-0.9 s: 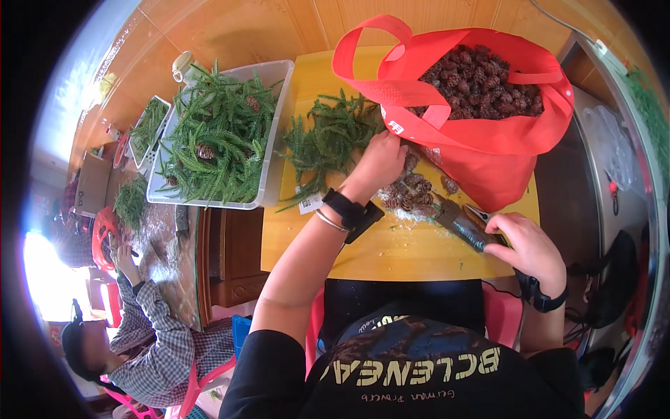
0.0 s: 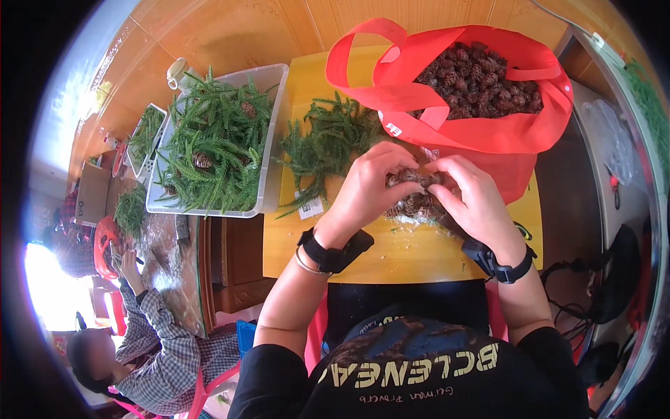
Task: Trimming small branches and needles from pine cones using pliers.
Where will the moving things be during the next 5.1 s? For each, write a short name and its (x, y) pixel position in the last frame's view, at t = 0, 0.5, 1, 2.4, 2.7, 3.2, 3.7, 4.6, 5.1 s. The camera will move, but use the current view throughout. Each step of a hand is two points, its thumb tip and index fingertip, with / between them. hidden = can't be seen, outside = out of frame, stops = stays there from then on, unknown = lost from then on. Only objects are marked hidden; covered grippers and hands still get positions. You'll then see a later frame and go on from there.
yellow and black needle-nose pliers: (518, 229) (518, 229) (518, 229) (511, 218) (490, 229) (449, 224) (433, 224) (426, 209) (436, 212)
small brown pine cone: (411, 180) (410, 194) (416, 198) (392, 213) (402, 210) (405, 212) (409, 221) (387, 203) (409, 198)
left hand: (414, 187)/(412, 166) (416, 204)/(419, 187) (417, 206)/(425, 192) (397, 223)/(391, 204) (409, 224)/(399, 199) (416, 230)/(399, 202) (418, 239)/(410, 216) (396, 212)/(385, 193) (409, 204)/(410, 184)
right hand: (437, 188)/(436, 171) (431, 194)/(432, 192) (431, 200)/(433, 197) (529, 239)/(528, 219) (506, 250)/(499, 253) (459, 259)/(466, 246) (444, 259)/(459, 247) (433, 243)/(448, 235) (450, 245)/(448, 238)

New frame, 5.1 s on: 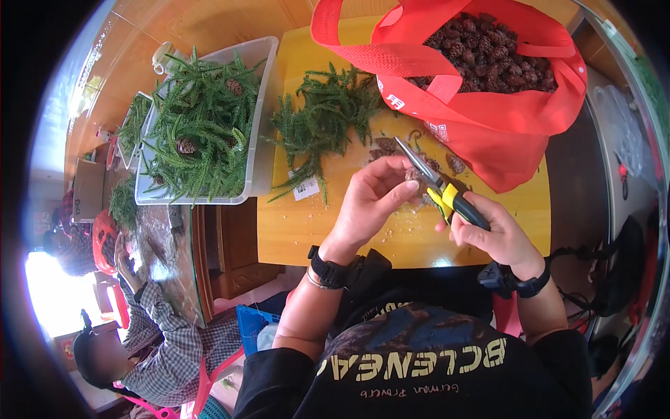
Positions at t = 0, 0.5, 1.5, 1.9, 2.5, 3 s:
yellow and black needle-nose pliers: (444, 195) (450, 200) (445, 197) (445, 198) (447, 180) (487, 188)
small brown pine cone: (412, 178) (389, 169) (416, 195) (415, 194) (406, 187) (363, 177)
left hand: (413, 184)/(413, 162) (397, 178)/(381, 158) (420, 207)/(416, 185) (419, 207)/(412, 184) (405, 198)/(398, 178) (374, 185)/(360, 171)
right hand: (458, 231)/(455, 222) (455, 236)/(466, 221) (456, 230)/(471, 221) (453, 229)/(467, 213) (458, 212)/(452, 206) (501, 212)/(499, 216)

